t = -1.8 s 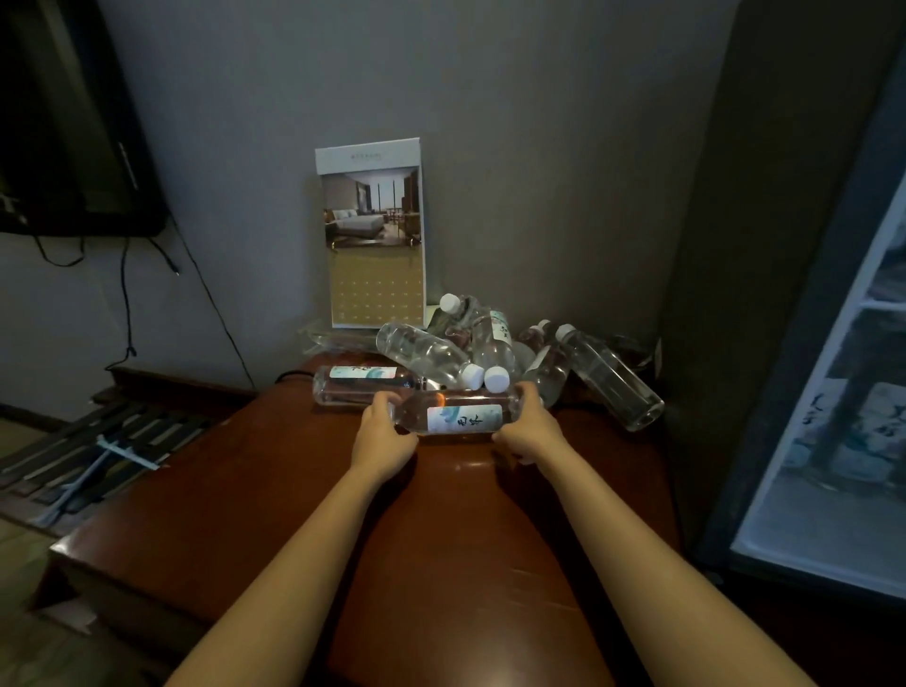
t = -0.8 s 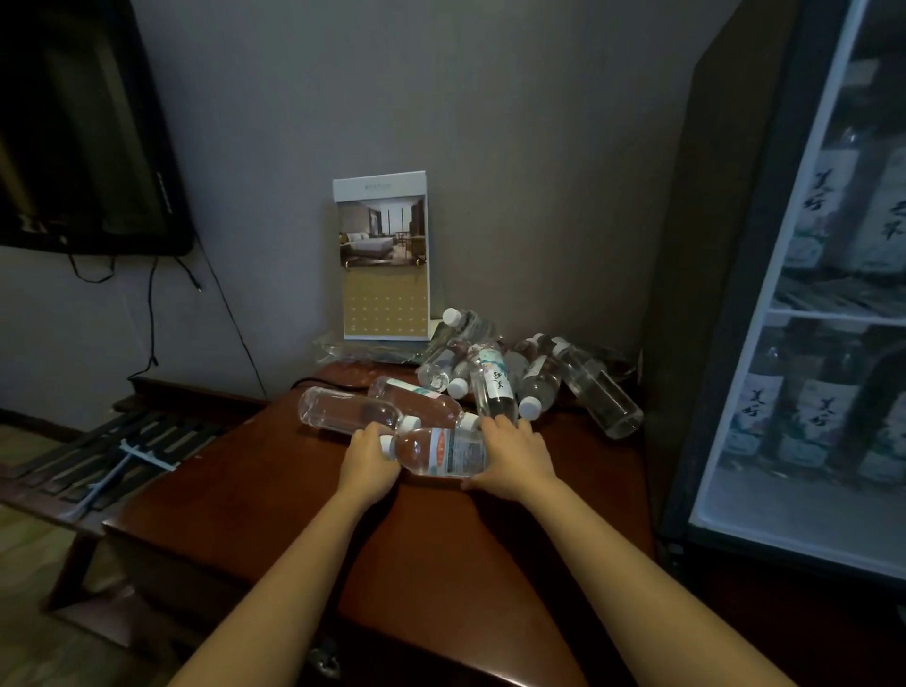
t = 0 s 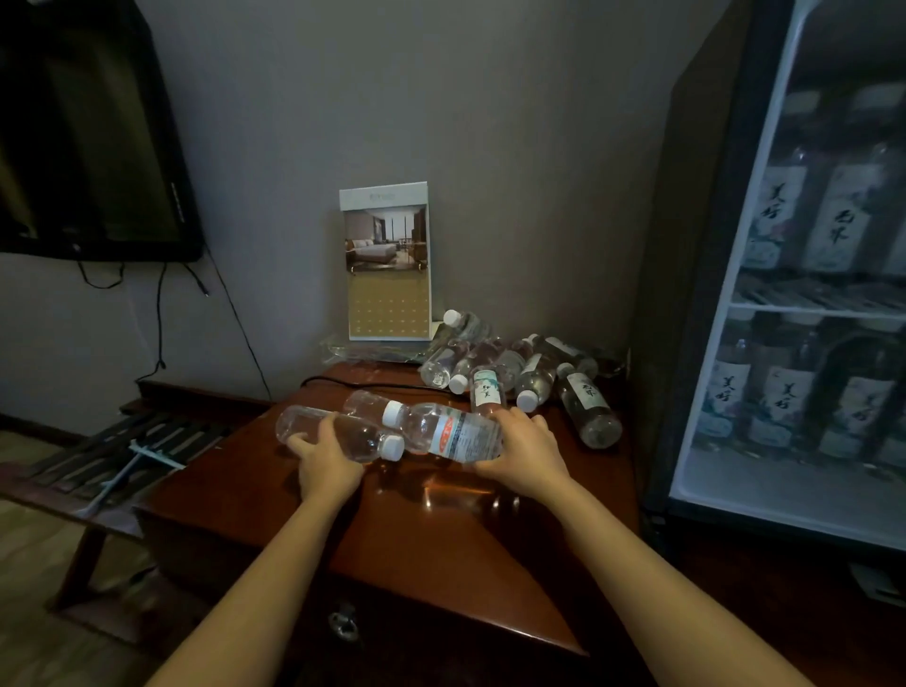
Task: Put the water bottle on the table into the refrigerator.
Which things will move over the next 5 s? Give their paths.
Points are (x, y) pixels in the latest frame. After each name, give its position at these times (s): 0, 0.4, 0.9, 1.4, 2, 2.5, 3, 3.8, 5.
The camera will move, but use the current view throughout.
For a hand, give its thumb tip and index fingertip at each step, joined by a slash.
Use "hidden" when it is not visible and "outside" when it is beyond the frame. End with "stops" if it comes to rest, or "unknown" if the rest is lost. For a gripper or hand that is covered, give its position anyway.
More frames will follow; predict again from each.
clear water bottle with white cap: (446, 432) (460, 422) (491, 406) (650, 422) outside hidden hidden hidden hidden
clear water bottle with white cap: (337, 433) (330, 441) (369, 468) stops
left hand: (365, 456)/(336, 415) (363, 468)/(344, 412) (447, 417)/(437, 392) (630, 386)/(617, 377) outside unknown
right hand: (460, 460)/(481, 412) (464, 456)/(494, 428) (489, 426)/(478, 429) (671, 404)/(594, 427) outside unknown

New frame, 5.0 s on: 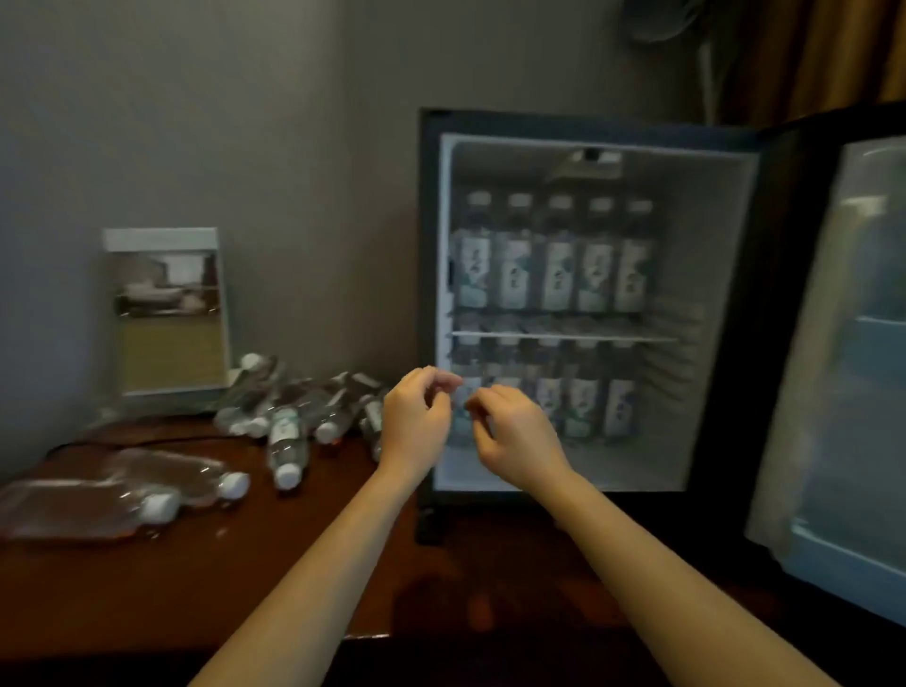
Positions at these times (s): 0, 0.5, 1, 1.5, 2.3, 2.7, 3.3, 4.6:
clear water bottle with white cap: (82, 510) (82, 510) (40, 511) (8, 545) (229, 487) (420, 471) (790, 362) outside
left hand: (436, 393)/(459, 384) (174, 498)/(196, 474) (56, 540)/(79, 487) (4, 580)/(30, 509) (284, 548)/(256, 503) (415, 495)/(411, 453) (715, 410)/(705, 353) outside
right hand: (475, 414)/(470, 411) (278, 483)/(271, 481) (150, 514)/(152, 490) (90, 556)/(111, 523) (273, 456)/(292, 421) (432, 459)/(450, 428) (734, 407)/(786, 309) outside

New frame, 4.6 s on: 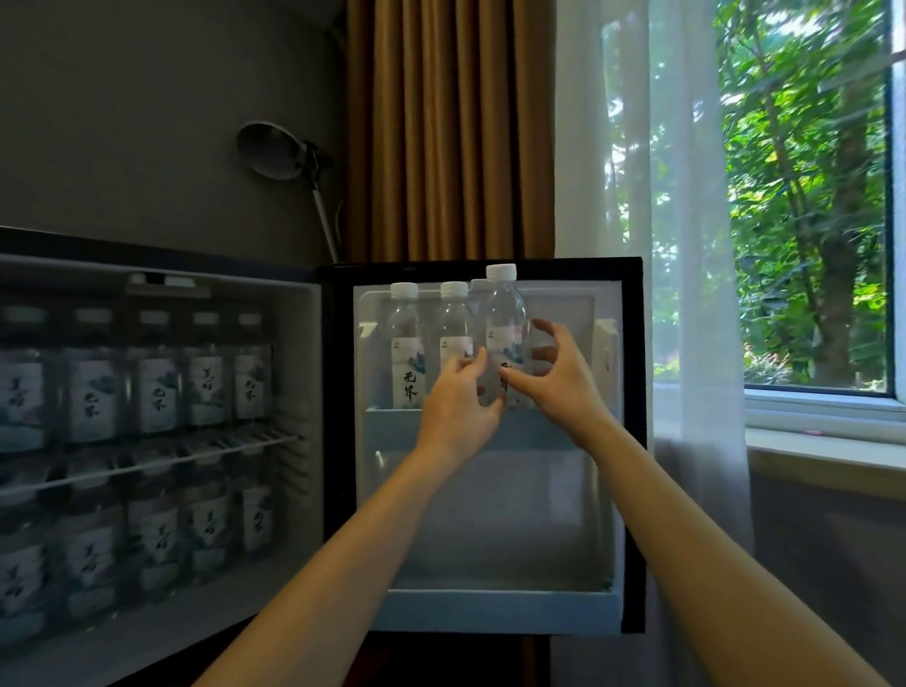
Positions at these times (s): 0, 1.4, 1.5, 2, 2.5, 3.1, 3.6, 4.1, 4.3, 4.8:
clear water bottle with white cap: (505, 340) (492, 360) stops
left hand: (505, 387)/(481, 338) (381, 446)/(388, 407) (352, 459)/(358, 423) (50, 596)/(71, 555) outside outside outside outside outside outside
right hand: (497, 368)/(529, 319) (406, 370)/(430, 332) (361, 391)/(381, 360) (72, 525)/(69, 532) outside outside outside outside outside outside

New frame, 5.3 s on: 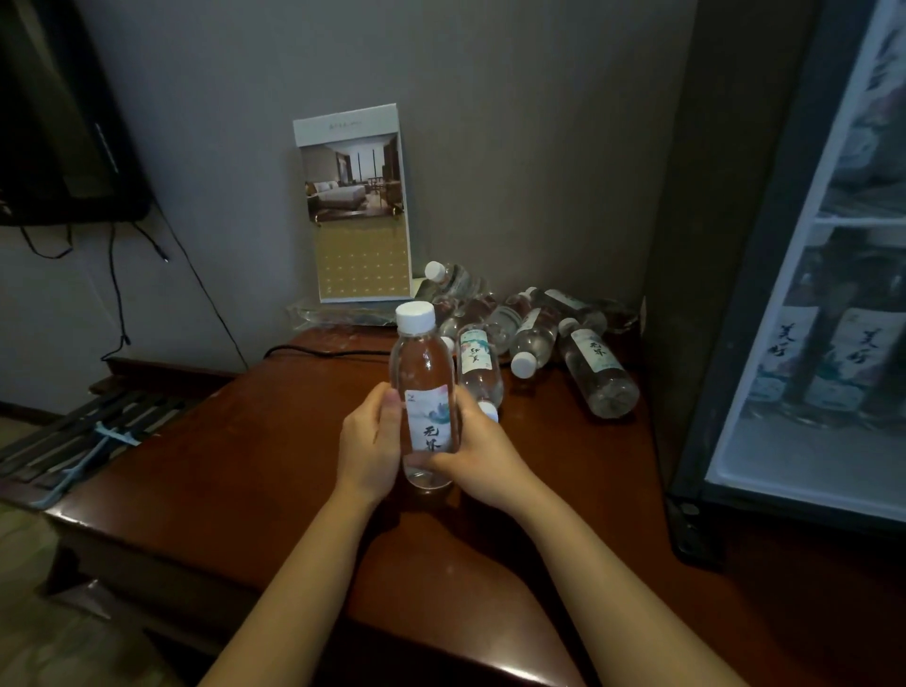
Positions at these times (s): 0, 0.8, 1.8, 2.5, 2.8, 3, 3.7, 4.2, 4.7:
clear water bottle with white cap: (423, 399) (794, 465) hidden hidden hidden hidden hidden hidden hidden
left hand: (395, 385)/(416, 401) (878, 459)/(741, 434) unknown
right hand: (407, 463)/(424, 391) (710, 566)/(760, 453) unknown

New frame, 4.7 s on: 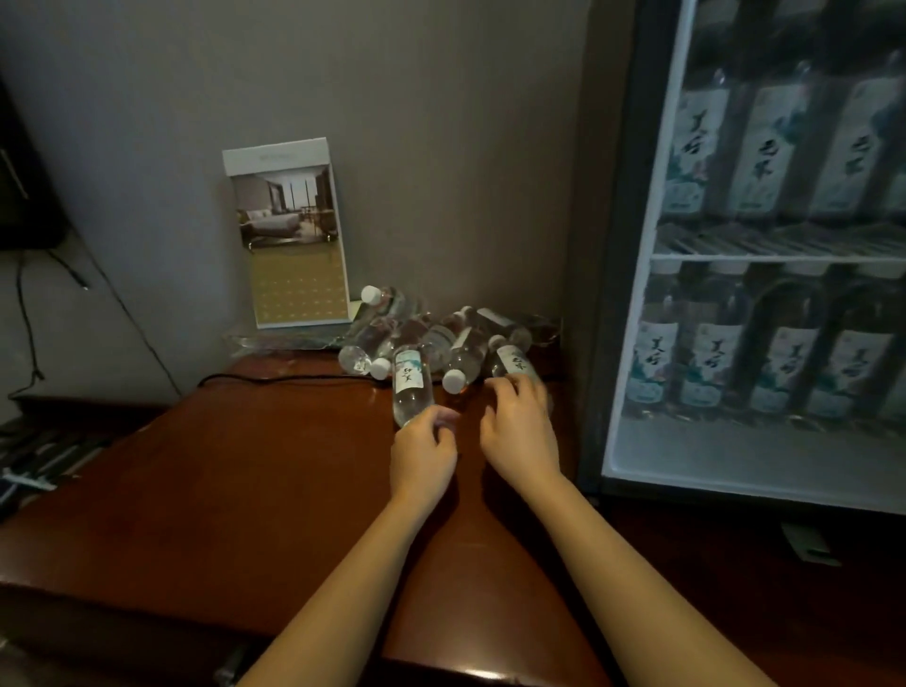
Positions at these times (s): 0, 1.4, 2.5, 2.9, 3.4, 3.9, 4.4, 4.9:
clear water bottle with white cap: (517, 370) (490, 404) (496, 431) (548, 495) outside outside outside outside
left hand: (442, 428)/(462, 416) (474, 402)/(481, 399) (533, 462)/(507, 405) (596, 516)/(573, 462) outside unknown
right hand: (490, 403)/(490, 373) (473, 439)/(469, 407) (487, 494)/(512, 450) (531, 581)/(554, 491) outside outside outside unknown

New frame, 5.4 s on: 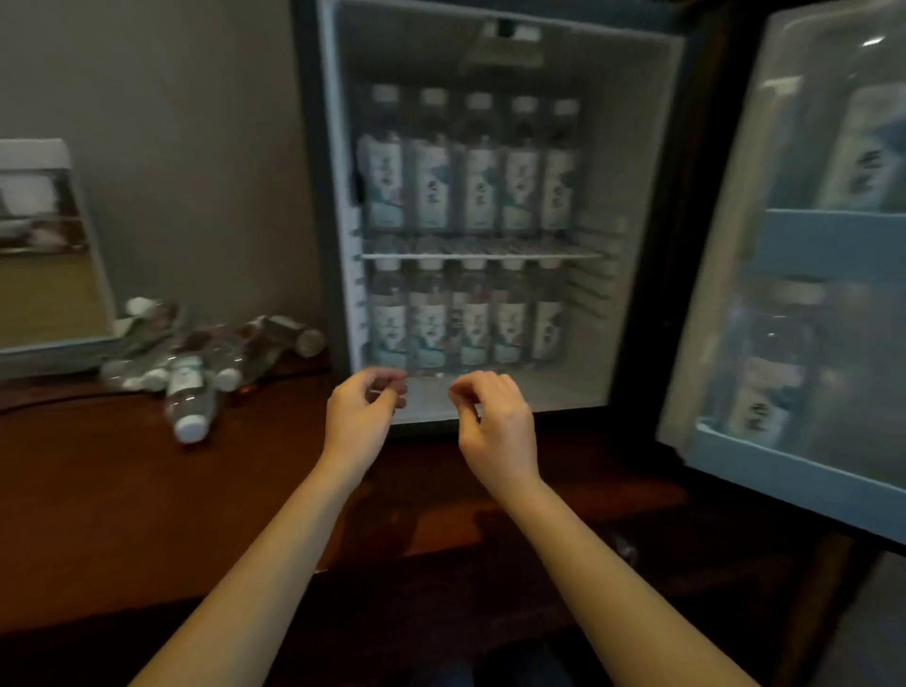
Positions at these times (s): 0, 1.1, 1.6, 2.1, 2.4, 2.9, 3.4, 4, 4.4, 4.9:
clear water bottle with white cap: (188, 397) (185, 397) (198, 396) (168, 403) (158, 405) (168, 399) (279, 348) (638, 342) (883, 371) (847, 389)
left hand: (394, 382)/(408, 376) (123, 444)/(129, 419) (148, 405)/(143, 389) (186, 425)/(175, 414) (176, 424)/(175, 412) (175, 418)/(182, 406) (277, 374)/(273, 351) (669, 381)/(651, 353) outside/(882, 354) (852, 423)/(829, 338)
right hand: (461, 397)/(453, 394) (158, 442)/(173, 423) (208, 367)/(218, 337) (158, 400)/(159, 369) (173, 431)/(170, 383) (162, 450)/(178, 391) (276, 418)/(287, 343) (624, 414)/(658, 341) (843, 441)/outside (810, 447)/(859, 395)

